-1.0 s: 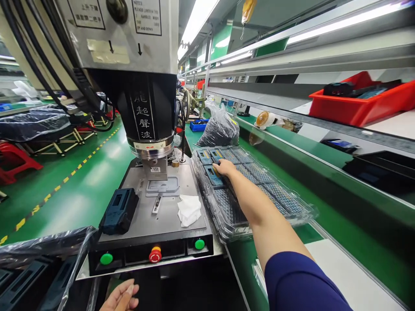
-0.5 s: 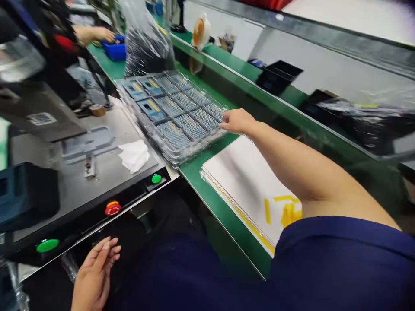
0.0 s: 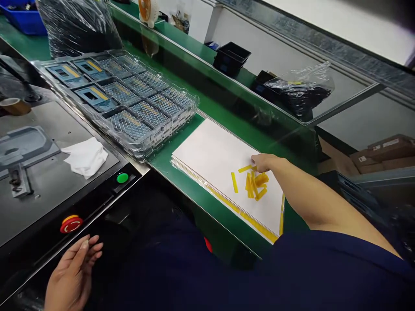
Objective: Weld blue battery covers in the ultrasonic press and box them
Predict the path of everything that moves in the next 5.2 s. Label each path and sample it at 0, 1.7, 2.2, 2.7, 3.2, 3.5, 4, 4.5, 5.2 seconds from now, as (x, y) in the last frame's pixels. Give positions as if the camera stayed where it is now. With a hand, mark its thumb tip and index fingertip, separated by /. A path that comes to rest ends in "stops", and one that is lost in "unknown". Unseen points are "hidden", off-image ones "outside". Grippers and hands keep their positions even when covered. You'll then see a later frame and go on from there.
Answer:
blue battery cover: outside outside outside outside (71, 274) (104, 259) (102, 261) (105, 253) (108, 254)
yellow plastic strip: (246, 168) hidden (81, 276) (90, 248) (43, 261) (67, 267) (79, 257) (78, 251) (84, 251)
left hand: (91, 239)/(90, 236) outside outside outside (37, 278)/(68, 248) (77, 254)/(105, 234) (90, 261)/(105, 232) (95, 258)/(104, 235) (100, 254)/(106, 234)

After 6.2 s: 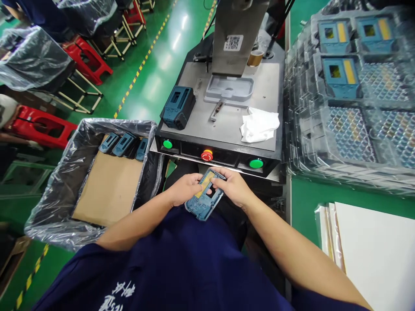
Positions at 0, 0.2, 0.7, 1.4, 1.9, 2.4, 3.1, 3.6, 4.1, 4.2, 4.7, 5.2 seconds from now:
blue battery cover: (205, 195) (206, 195) (207, 194) (198, 169) (225, 129) (235, 88) (228, 88) (226, 89) (229, 90) stops
yellow plastic strip: (204, 184) (204, 184) (206, 183) (190, 167) (215, 132) (228, 90) (223, 91) (219, 91) (222, 90) (222, 90) (222, 90) hidden
left hand: (208, 190)/(211, 184) (211, 187)/(211, 184) (206, 193)/(212, 183) (199, 171)/(197, 162) (194, 166)/(195, 167) (175, 169)/(178, 171) (174, 170)/(177, 172) (177, 170)/(178, 172) (177, 162)/(175, 154) (181, 162)/(177, 152) (184, 162)/(179, 153) (200, 177)/(199, 174)
right hand: (210, 179)/(207, 170) (210, 178)/(207, 170) (211, 178)/(208, 170) (200, 192)/(207, 162) (235, 148)/(232, 121) (247, 95)/(244, 80) (236, 89)/(235, 86) (222, 95)/(223, 95) (231, 146)/(236, 156) (239, 158)/(245, 166) (251, 163)/(250, 170) (255, 164)/(260, 178)

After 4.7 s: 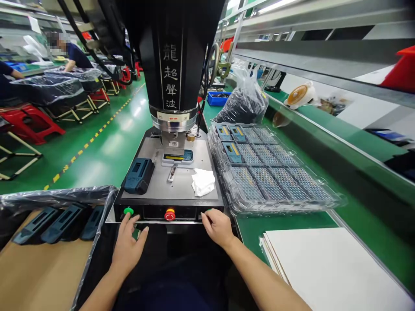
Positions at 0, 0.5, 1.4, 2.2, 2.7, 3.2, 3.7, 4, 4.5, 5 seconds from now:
blue battery cover: (178, 156) (178, 156) (183, 157) (178, 150) (183, 162) (171, 240) (174, 250) (172, 248) (170, 248) (163, 250)
yellow plastic strip: (173, 158) hidden hidden (173, 153) (178, 166) (166, 234) (171, 242) (169, 241) (169, 240) (160, 241)
left hand: (146, 227)/(140, 217) (164, 240)/(163, 236) (142, 251)/(143, 243) (138, 252)/(139, 245) (142, 244)/(143, 237) (161, 235)/(161, 230) (164, 238)/(162, 245) (164, 236)/(162, 238) (162, 235)/(156, 223) (154, 231)/(152, 228)
right hand: (203, 213)/(205, 220) (206, 213)/(212, 226) (182, 158)/(188, 155) (179, 154)/(185, 157) (184, 169)/(190, 171) (176, 227)/(181, 235) (175, 241)/(178, 238) (175, 237)/(177, 238) (177, 232)/(173, 236) (173, 269)/(168, 236)

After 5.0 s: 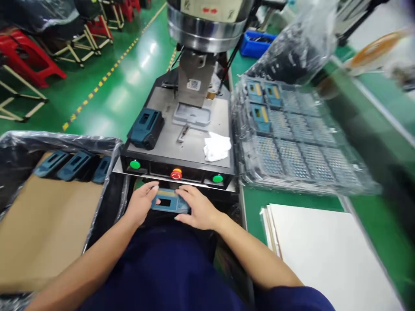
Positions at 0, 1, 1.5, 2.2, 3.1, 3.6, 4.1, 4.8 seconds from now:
blue battery cover: (169, 202) (289, 115) (283, 121) stops
yellow plastic strip: (167, 194) (297, 114) (288, 117) stops
blue battery cover: hidden hidden hidden hidden hidden hidden (157, 203) (182, 204)
yellow plastic strip: hidden hidden hidden hidden hidden outside outside (228, 198)
left hand: (162, 185)/(160, 183) (154, 187)/(154, 185) (143, 187)/(143, 185) (89, 173)/(85, 173) unknown
right hand: (178, 218)/(175, 192) (285, 124)/(303, 121) (279, 121)/(293, 122) (183, 206)/(184, 204) (229, 219)/(224, 218) outside outside (232, 199)/(234, 199)

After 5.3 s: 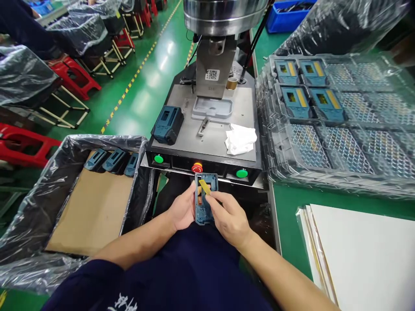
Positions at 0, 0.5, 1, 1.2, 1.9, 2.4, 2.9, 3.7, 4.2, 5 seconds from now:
blue battery cover: (206, 199) (207, 200) (204, 191) (201, 186) (225, 113) (218, 106) (216, 108) stops
yellow plastic strip: (206, 187) (200, 190) (196, 187) (194, 184) (216, 115) (210, 108) (209, 109) (204, 107) (206, 106) hidden
left hand: (195, 183)/(211, 186) (197, 184)/(213, 187) (194, 182)/(207, 181) (196, 183)/(204, 177) (162, 185)/(175, 183) (155, 188)/(169, 186) (161, 188)/(173, 187) (167, 182)/(173, 181) (175, 175)/(167, 162) (186, 182)/(179, 173)
right hand: (212, 205)/(202, 195) (201, 210)/(194, 198) (202, 214)/(213, 185) (206, 209)/(210, 179) (232, 123)/(231, 100) (225, 111)/(220, 103) (219, 112)/(216, 103) (202, 119)/(206, 111) (231, 170)/(235, 181) (236, 175)/(241, 188)

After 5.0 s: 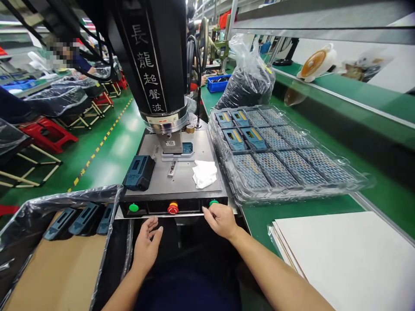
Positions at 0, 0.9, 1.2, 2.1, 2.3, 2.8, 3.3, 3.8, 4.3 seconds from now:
blue battery cover: (180, 149) (180, 149) (179, 147) (175, 161) (173, 199) (178, 239) (176, 240) (174, 241) (172, 237)
yellow plastic strip: hidden hidden hidden (159, 168) (156, 200) (168, 233) (167, 231) (167, 235) (165, 229)
left hand: (162, 226)/(155, 218) (151, 236)/(151, 228) (142, 240)/(143, 232) (138, 238)/(139, 231) (140, 225)/(141, 218) (168, 233)/(166, 222) (173, 232)/(162, 217) (160, 230)/(161, 221) (155, 223)/(157, 219)
right hand: (205, 208)/(212, 220) (186, 168)/(190, 169) (182, 155)/(185, 151) (176, 168)/(178, 167) (176, 194)/(179, 194) (175, 231)/(179, 222) (176, 225)/(174, 226) (178, 223)/(175, 226) (189, 256)/(178, 225)

